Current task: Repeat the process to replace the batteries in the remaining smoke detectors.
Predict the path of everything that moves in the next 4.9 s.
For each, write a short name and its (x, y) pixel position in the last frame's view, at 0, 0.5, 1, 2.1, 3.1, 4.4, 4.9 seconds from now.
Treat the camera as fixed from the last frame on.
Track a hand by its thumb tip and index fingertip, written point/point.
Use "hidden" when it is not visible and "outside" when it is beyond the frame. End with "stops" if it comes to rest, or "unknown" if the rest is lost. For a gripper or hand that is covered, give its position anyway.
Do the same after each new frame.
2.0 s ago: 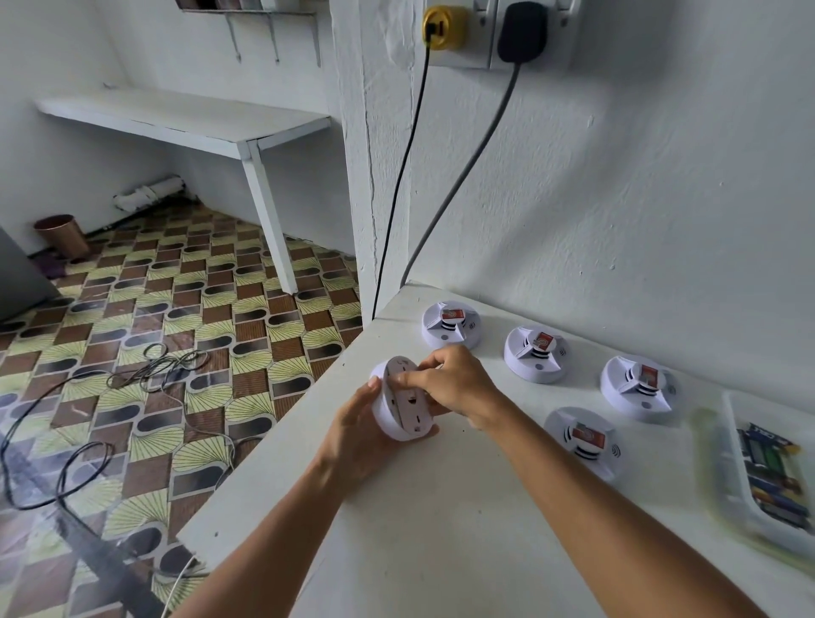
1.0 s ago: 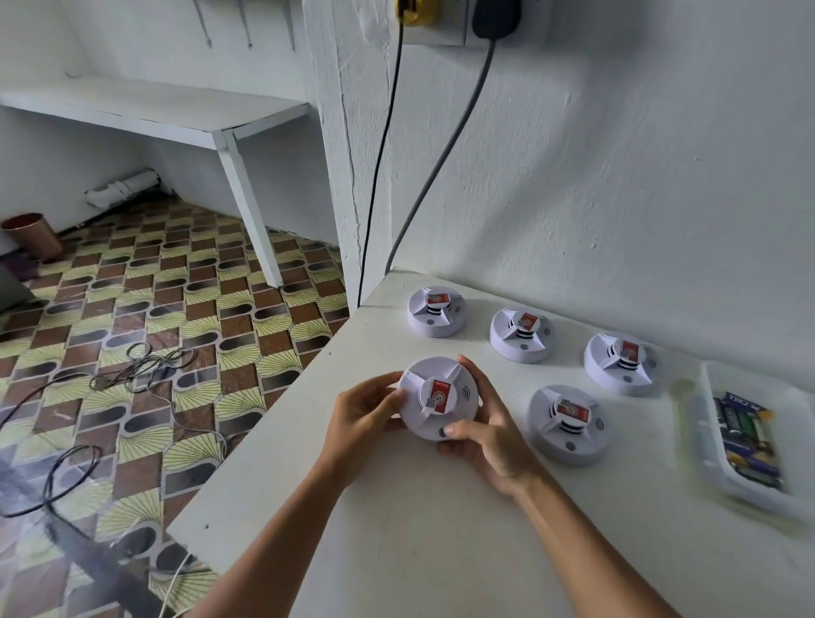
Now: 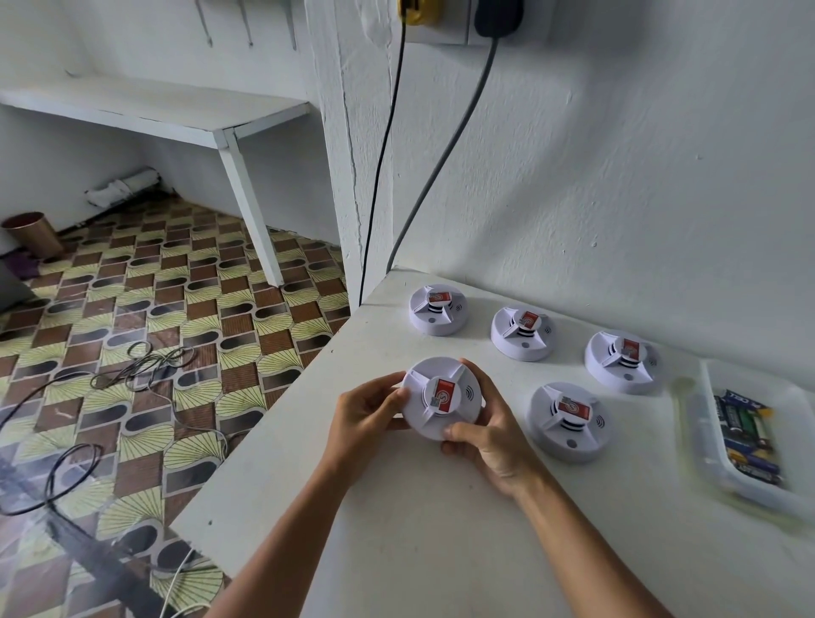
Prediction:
right hand: (444, 436)/(447, 368) (444, 436)/(446, 368) (444, 435)/(447, 368) (504, 369)/(450, 361) (501, 370)/(450, 362) (489, 368)/(451, 360) (488, 368)/(451, 361)

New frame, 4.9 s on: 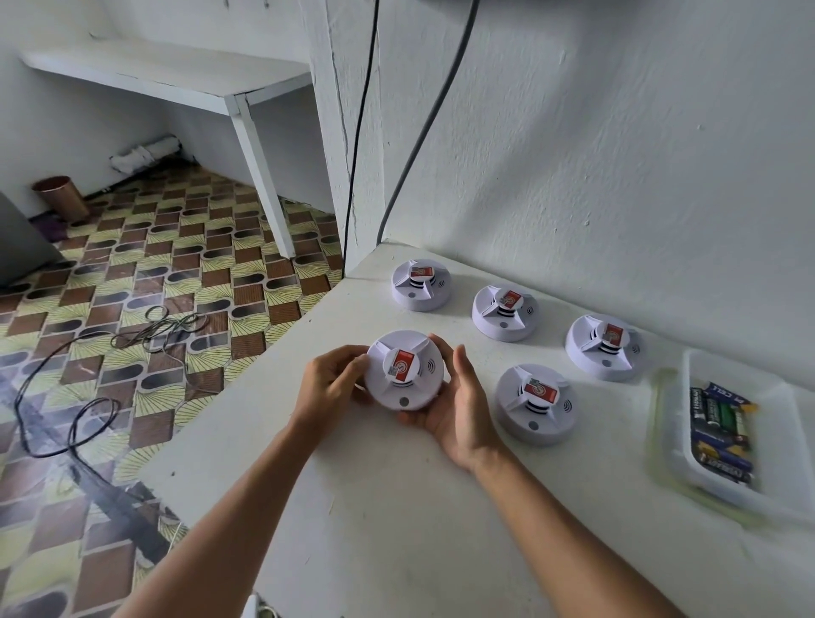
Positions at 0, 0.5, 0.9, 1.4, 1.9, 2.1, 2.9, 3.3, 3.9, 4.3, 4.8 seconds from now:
white round smoke detector: (404, 370) (405, 370) (405, 369) (415, 355) (434, 358) (433, 358) stops
white round smoke detector: (422, 284) (422, 284) (422, 284) (422, 284) (422, 284) (422, 284) (436, 271) (424, 260) (419, 268) (387, 259) (364, 266)
white plastic mounting plate: hidden hidden hidden hidden hidden hidden hidden (435, 262) (431, 270) (433, 249) (412, 287)
red and black AA battery: hidden hidden hidden hidden hidden hidden hidden hidden hidden (396, 269) (371, 277)
red AA battery: hidden hidden hidden hidden hidden hidden hidden hidden hidden (394, 262) (369, 270)
left hand: (364, 358)/(376, 356) (366, 360)/(379, 357) (368, 358)/(381, 353) (429, 400)/(417, 323) (443, 397)/(435, 328) (442, 400)/(434, 328) (448, 280)/(439, 245) (416, 225)/(446, 247) (420, 233)/(438, 257) (373, 223)/(406, 247) (349, 228)/(377, 248)
right hand: (454, 345)/(419, 336) (458, 345)/(421, 334) (457, 345)/(423, 335) (450, 331)/(411, 331) (496, 424)/(526, 357) (495, 425)/(525, 360) (447, 276)/(456, 255) (416, 270)/(441, 249) (409, 285)/(436, 253) (407, 260)/(425, 249) (412, 286)/(426, 279)

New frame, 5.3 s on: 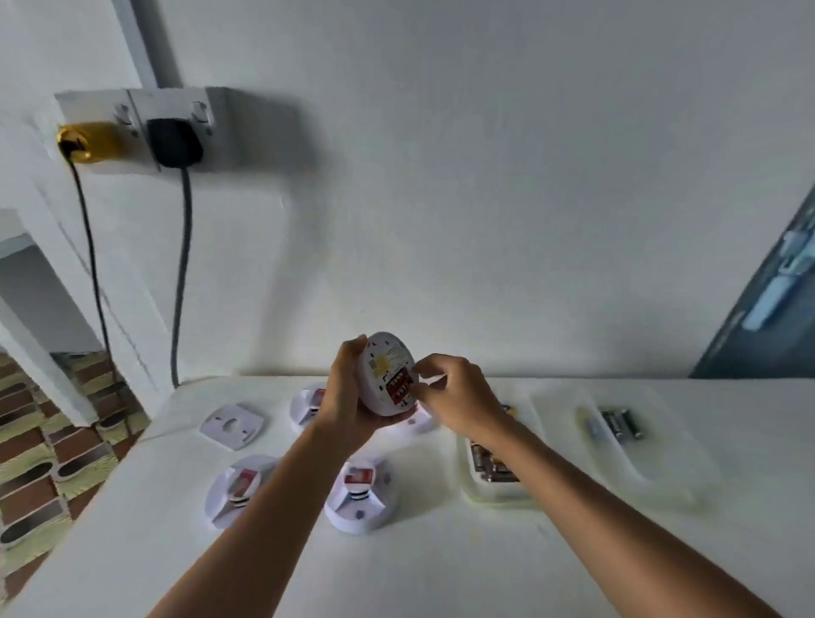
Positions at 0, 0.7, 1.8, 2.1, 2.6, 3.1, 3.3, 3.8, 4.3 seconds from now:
white round smoke detector: (386, 373) (669, 383) (622, 367) (616, 371) (606, 367) (613, 368) (604, 370) (579, 373) (574, 380)
red and black AA battery: (400, 389) (689, 397) (659, 424) hidden hidden hidden hidden hidden hidden
red AA battery: (396, 380) (716, 385) (664, 374) (658, 373) (649, 368) (656, 389) (658, 397) (665, 418) (637, 455)
left hand: (367, 343)/(400, 353) (639, 358)/(679, 373) (624, 344)/(601, 347) (617, 347)/(596, 348) (591, 346)/(612, 355) (603, 347)/(616, 362) (585, 346)/(610, 358) (559, 348)/(579, 353) (552, 354)/(572, 357)
right hand: (408, 385)/(409, 372) (668, 409)/(665, 399) (646, 400)/(643, 399) (638, 406)/(626, 390) (611, 386)/(606, 369) (620, 388)/(609, 377) (620, 390)/(608, 369) (617, 391)/(624, 396) (622, 433)/(612, 438)

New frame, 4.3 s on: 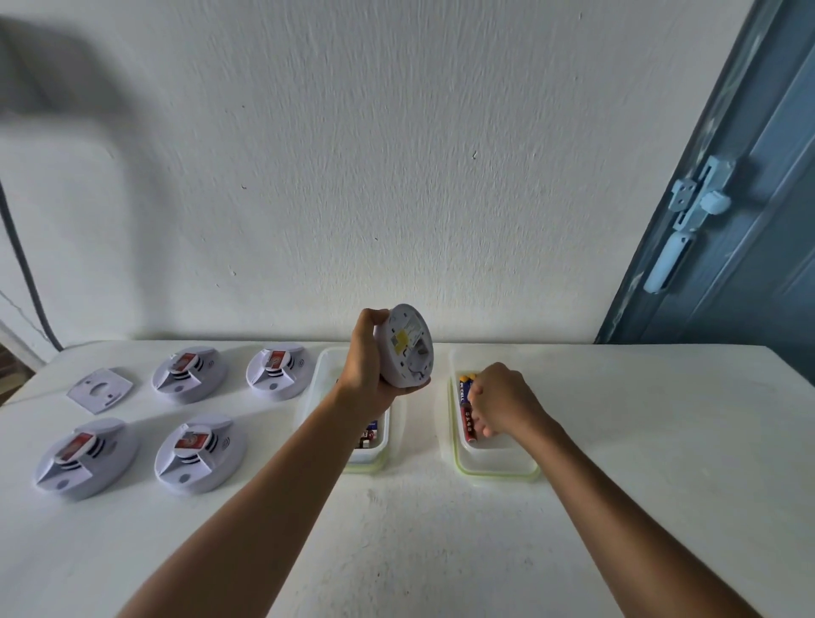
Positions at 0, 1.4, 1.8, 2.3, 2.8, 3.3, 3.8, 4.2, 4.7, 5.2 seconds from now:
white round smoke detector: (405, 345) (270, 347) (263, 335) (262, 330) (266, 335) (264, 343) (264, 334) (267, 330) (269, 334) (265, 342)
red AA battery: (469, 423) (460, 393) stops
blue and yellow AA battery: hidden (309, 350) (290, 347) (287, 347) (284, 351) (281, 357) (286, 339) (290, 338) (279, 360) (275, 368)
blue and yellow AA battery: (349, 418) (349, 418) (349, 418) (349, 418) (325, 384) (296, 344) (261, 337) (277, 333) (257, 349) (257, 353)
left hand: (389, 318)/(417, 321) (243, 321)/(286, 320) (236, 311)/(282, 308) (231, 307)/(277, 304) (242, 310)/(279, 306) (241, 316)/(281, 317) (239, 310)/(283, 311) (240, 305)/(287, 306) (239, 302)/(290, 310) (235, 309)/(283, 318)
right hand: (481, 400)/(474, 405) (311, 343)/(312, 327) (296, 335)/(303, 314) (344, 359)/(302, 322) (361, 398)/(351, 403) (310, 349)/(302, 339) (271, 349)/(297, 313) (265, 345)/(321, 298) (274, 342)/(277, 301) (276, 359)/(272, 309)

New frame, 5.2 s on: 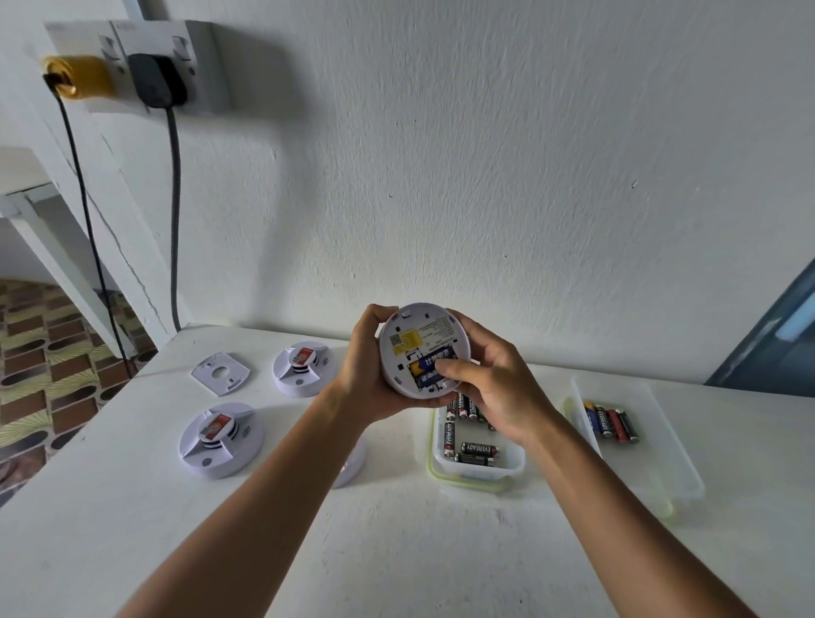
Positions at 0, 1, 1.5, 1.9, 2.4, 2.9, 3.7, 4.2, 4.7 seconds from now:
white round smoke detector: (424, 350) (122, 394) (123, 406) (122, 390) (126, 384) (138, 384) (145, 388) (142, 382) (122, 369)
white plastic mounting plate: (220, 373) (184, 372) (186, 369) (111, 381) (108, 379) (105, 380) (116, 385) (111, 380) hidden
blue and yellow AA battery: (432, 377) (147, 400) (145, 408) hidden hidden hidden hidden hidden hidden
blue and yellow AA battery: (430, 362) (125, 392) (122, 403) hidden hidden hidden hidden hidden hidden
left hand: (397, 315)/(444, 329) (84, 374)/(135, 367) (81, 390)/(133, 383) (86, 370)/(144, 364) (92, 361)/(148, 356) (107, 351)/(159, 359) (124, 359)/(167, 368) (118, 351)/(161, 360) (99, 332)/(144, 330)
right hand: (434, 369)/(432, 318) (212, 364)/(213, 358) (207, 385)/(212, 374) (136, 399)/(138, 350) (130, 396)/(130, 346) (125, 398)/(134, 353) (120, 402)/(148, 364) (107, 379)/(141, 359) (136, 341)/(122, 350)

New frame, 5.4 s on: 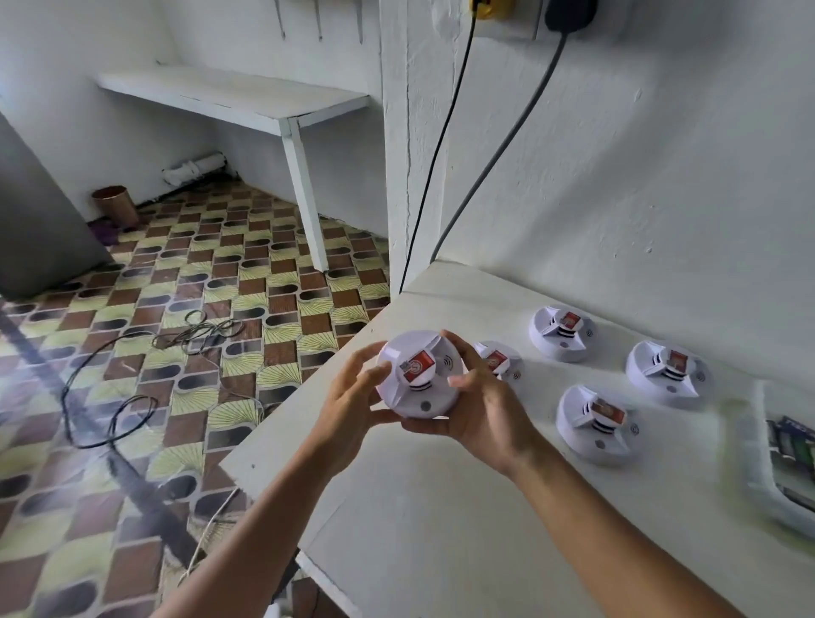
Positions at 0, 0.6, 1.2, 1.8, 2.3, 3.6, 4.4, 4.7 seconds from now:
white round smoke detector: (420, 373) (410, 409) stops
left hand: (390, 364)/(394, 346) (380, 401)/(388, 381) stops
right hand: (443, 378)/(429, 336) (417, 447)/(415, 377) (421, 449)/(419, 380) (430, 442)/(417, 379) (406, 454)/(415, 383) (433, 448)/(417, 380) (414, 452)/(416, 382) (414, 452)/(417, 382)

